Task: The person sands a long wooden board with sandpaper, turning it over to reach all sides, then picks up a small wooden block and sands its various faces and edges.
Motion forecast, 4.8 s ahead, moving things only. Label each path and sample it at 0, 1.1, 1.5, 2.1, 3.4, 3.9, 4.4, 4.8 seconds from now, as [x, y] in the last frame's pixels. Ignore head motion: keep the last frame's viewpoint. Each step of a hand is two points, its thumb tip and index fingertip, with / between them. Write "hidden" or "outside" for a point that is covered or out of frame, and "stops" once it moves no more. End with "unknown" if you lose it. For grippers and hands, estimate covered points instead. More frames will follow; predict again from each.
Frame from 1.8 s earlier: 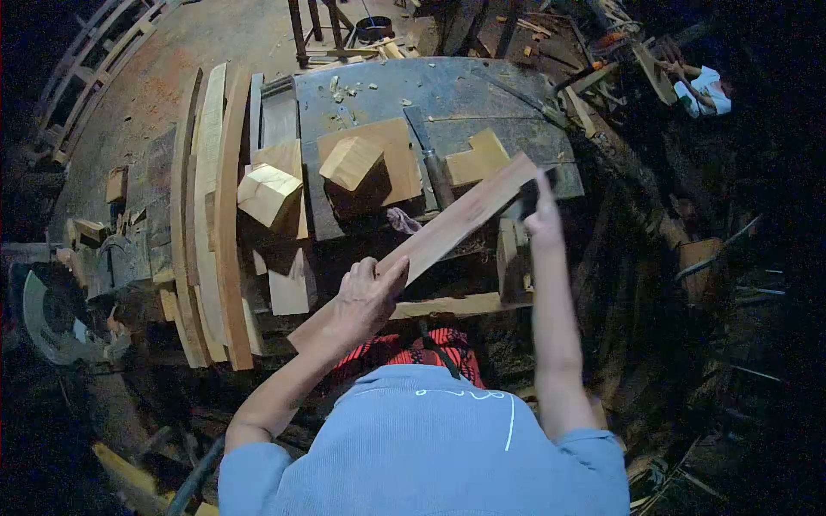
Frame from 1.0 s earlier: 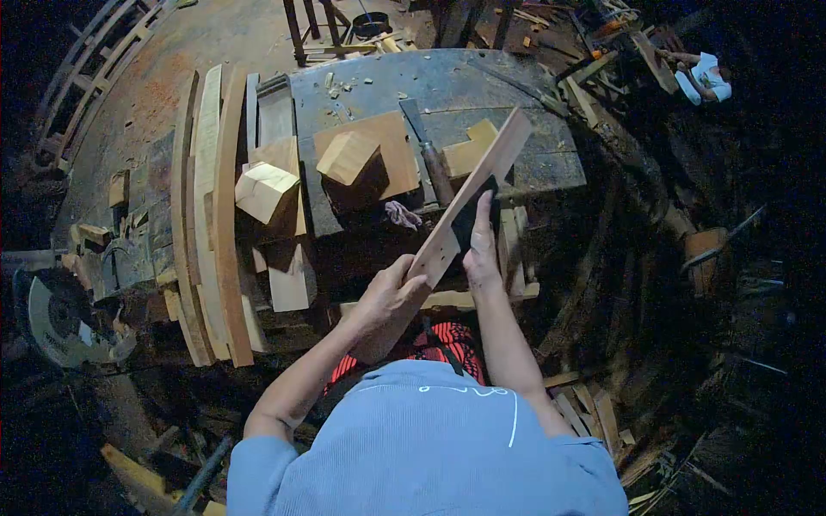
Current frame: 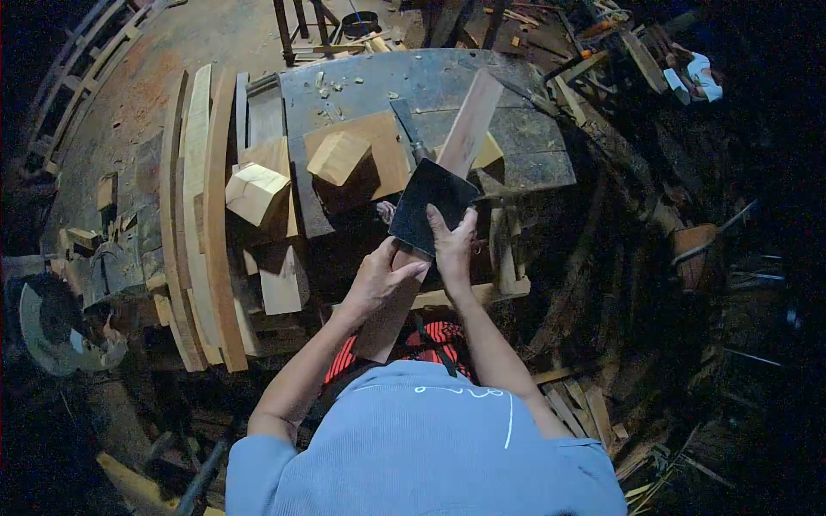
long flat wooden board: [432, 217] [431, 260] [436, 182] [401, 172] [314, 219] [300, 215] [289, 218] [308, 205]
black sandpaper sheet: [432, 206] [557, 150] [461, 182] [410, 220] [373, 253] [452, 234] [446, 247] [387, 249]
left hand: [422, 263]/[408, 243] [388, 314]/[385, 290] [421, 242]/[414, 222] [321, 177]/[343, 166] [241, 194]/[275, 174] [202, 200]/[238, 173] [242, 194]/[254, 189] [290, 193]/[300, 190]
right hand: [433, 207]/[455, 205] [562, 148]/[560, 155] [478, 186]/[459, 190] [422, 202]/[420, 201] [407, 231]/[397, 215] [470, 237]/[464, 244] [467, 250]/[467, 258] [400, 224]/[395, 202]

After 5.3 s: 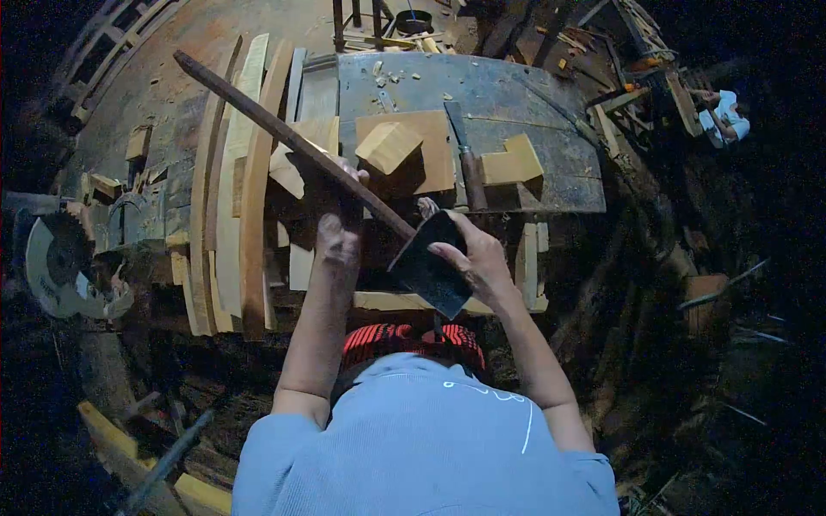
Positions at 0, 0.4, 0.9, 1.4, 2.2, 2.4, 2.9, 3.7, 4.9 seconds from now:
long flat wooden board: [333, 170] [309, 180] [413, 162] [457, 204] [267, 147] [224, 145] [226, 175] [235, 160] [235, 160]
black sandpaper sheet: [435, 264] [466, 287] [487, 200] [500, 151] [565, 241] [549, 271] [517, 299] [507, 286] [542, 218]
left hand: [326, 178]/[336, 171] [272, 181]/[276, 157] [406, 114]/[409, 141] [474, 152]/[480, 159] [265, 70]/[278, 100] [210, 85]/[219, 108] [234, 115]/[225, 134] [294, 108]/[284, 104] [441, 192]/[373, 157]
right hand: [431, 247]/[444, 211] [462, 276]/[472, 244] [518, 183]/[505, 168] [520, 151]/[517, 128] [579, 230]/[575, 232] [558, 262]/[552, 263] [527, 290]/[516, 286] [516, 275]/[509, 281] [556, 196]/[553, 187]

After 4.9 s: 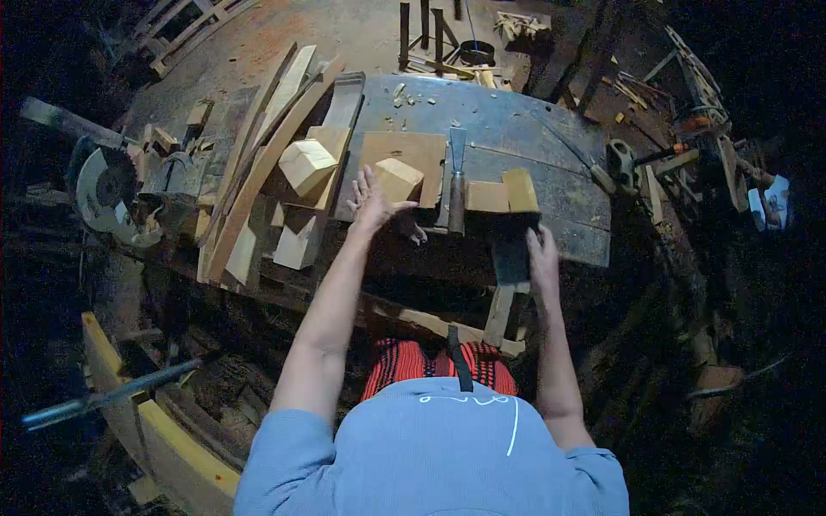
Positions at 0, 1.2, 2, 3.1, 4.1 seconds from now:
black sandpaper sheet: [514, 253] [378, 170] [398, 160] [437, 179] [415, 141]
angled tan wooden block: [398, 179] [394, 199] [396, 195] [389, 186] [401, 193]
left hand: [416, 207]/[363, 166] [387, 203]/[365, 173] [391, 207]/[364, 169] [388, 200]/[367, 183] [387, 205]/[372, 180]
right hand: [530, 232]/[534, 224] [397, 187]/[379, 173] [403, 177]/[394, 165] [450, 193]/[437, 159] [423, 163]/[409, 144]

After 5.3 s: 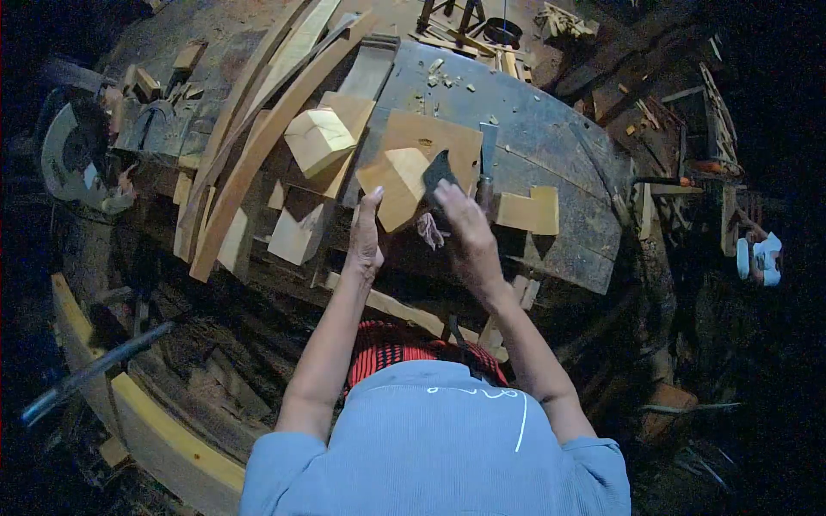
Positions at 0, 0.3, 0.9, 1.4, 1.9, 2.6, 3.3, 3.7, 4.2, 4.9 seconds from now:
black sandpaper sheet: [440, 178] [452, 188] [436, 201] [489, 212] [469, 189] [486, 192] [442, 225] [471, 183] [481, 181] [410, 240]
angled tan wooden block: [392, 187] [404, 197] [406, 230] [409, 192] [428, 220] [449, 217] [415, 200] [427, 223] [444, 211] [420, 216]
left hand: [377, 188]/[390, 182] [385, 184]/[398, 185] [398, 204]/[409, 200] [387, 191]/[400, 188] [411, 217]/[427, 213] [430, 225]/[428, 207] [393, 217]/[412, 206] [397, 226]/[413, 214] [406, 213]/[421, 202] [359, 223]/[392, 215]
right hand: [450, 227]/[445, 188] [453, 236]/[441, 201] [447, 247]/[426, 219] [497, 242]/[500, 198] [465, 233]/[463, 195] [488, 240]/[491, 193] [448, 267]/[431, 242] [470, 220]/[461, 191] [486, 227]/[479, 188] [425, 283]/[404, 255]

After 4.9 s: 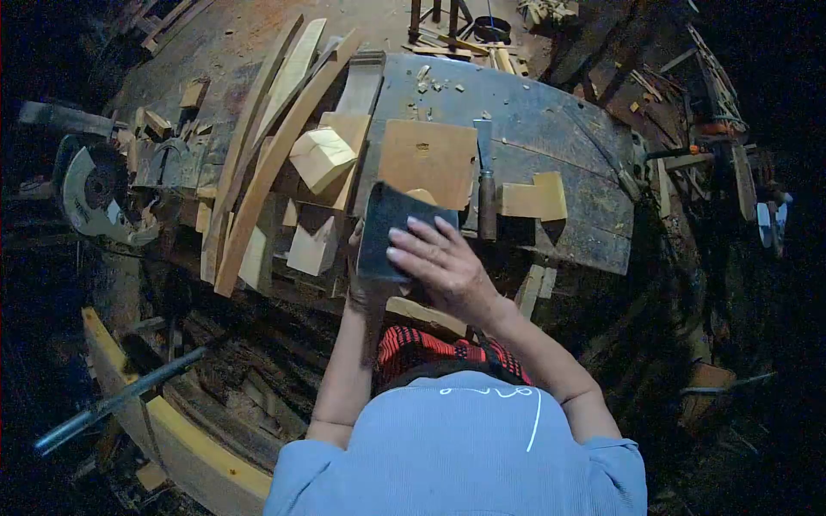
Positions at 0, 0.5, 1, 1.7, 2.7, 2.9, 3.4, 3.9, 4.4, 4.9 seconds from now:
black sandpaper sheet: [403, 233] [394, 219] [446, 176] [395, 245] [454, 212] [430, 221] [472, 206] [486, 207] [470, 208] [473, 202]
angled tan wooden block: [416, 213] [403, 214] [391, 215] hidden [407, 233] [402, 235] [404, 229] [444, 222] [427, 213] [437, 234]
left hand: [359, 226]/[390, 215] [360, 235]/[386, 218] [337, 207]/[378, 187] [357, 243]/[381, 221] [368, 218]/[409, 210] [372, 219]/[408, 212] [361, 202]/[400, 196] [413, 215]/[417, 206] [407, 210]/[415, 201] [438, 230]/[417, 219]
right hand: [424, 273]/[397, 247] [416, 261]/[387, 232] [451, 233]/[445, 190] [420, 255]/[394, 234] [458, 250]/[446, 217] [436, 260]/[419, 229] [482, 252]/[472, 206] [478, 249]/[469, 212] [492, 269]/[490, 220] [495, 251]/[480, 199]

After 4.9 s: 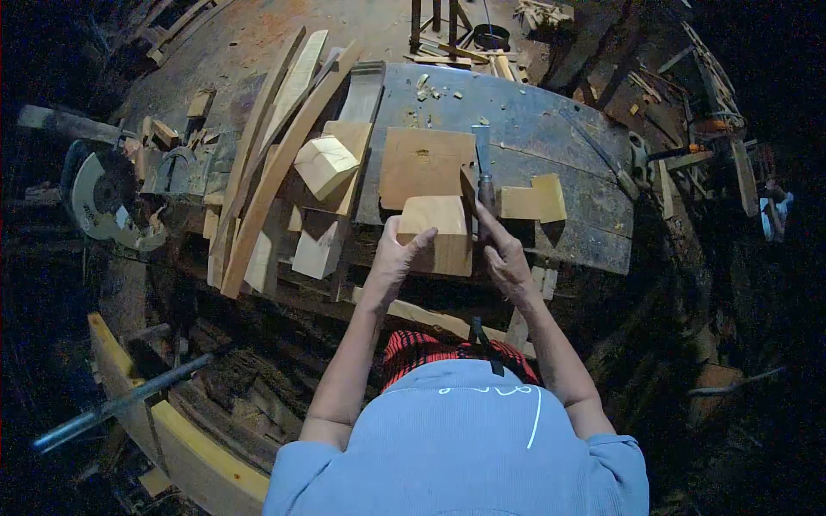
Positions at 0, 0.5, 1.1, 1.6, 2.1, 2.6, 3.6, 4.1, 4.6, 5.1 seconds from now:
black sandpaper sheet: [470, 203] [446, 224] [452, 216] [454, 213] [540, 236] [529, 282] [530, 279] [570, 312] [590, 268] [484, 233]
angled tan wooden block: [435, 233] [432, 244] [442, 250] [436, 248] [250, 102] [265, 117] stops
small yellowish wooden block: [550, 197] [550, 197] [550, 197] [550, 197] [550, 197] [550, 197] [550, 197] [560, 201] [548, 275] [460, 274]
left hand: [436, 230]/[417, 221] [444, 251]/[430, 215] [446, 261]/[433, 224] [440, 264]/[428, 224] [226, 109]/[230, 113] [248, 121]/[251, 127] [454, 111]/[433, 93] [566, 213]/[571, 170] [561, 296]/[541, 239] [464, 238]/[479, 245]
right hand: [492, 250]/[477, 199] [459, 259]/[440, 229] [461, 250]/[443, 223] [467, 242]/[448, 215] [547, 280]/[541, 239] [537, 328]/[532, 282] [538, 326]/[535, 283] [566, 339]/[566, 334] [570, 294]/[565, 296] [474, 284]/[483, 255]

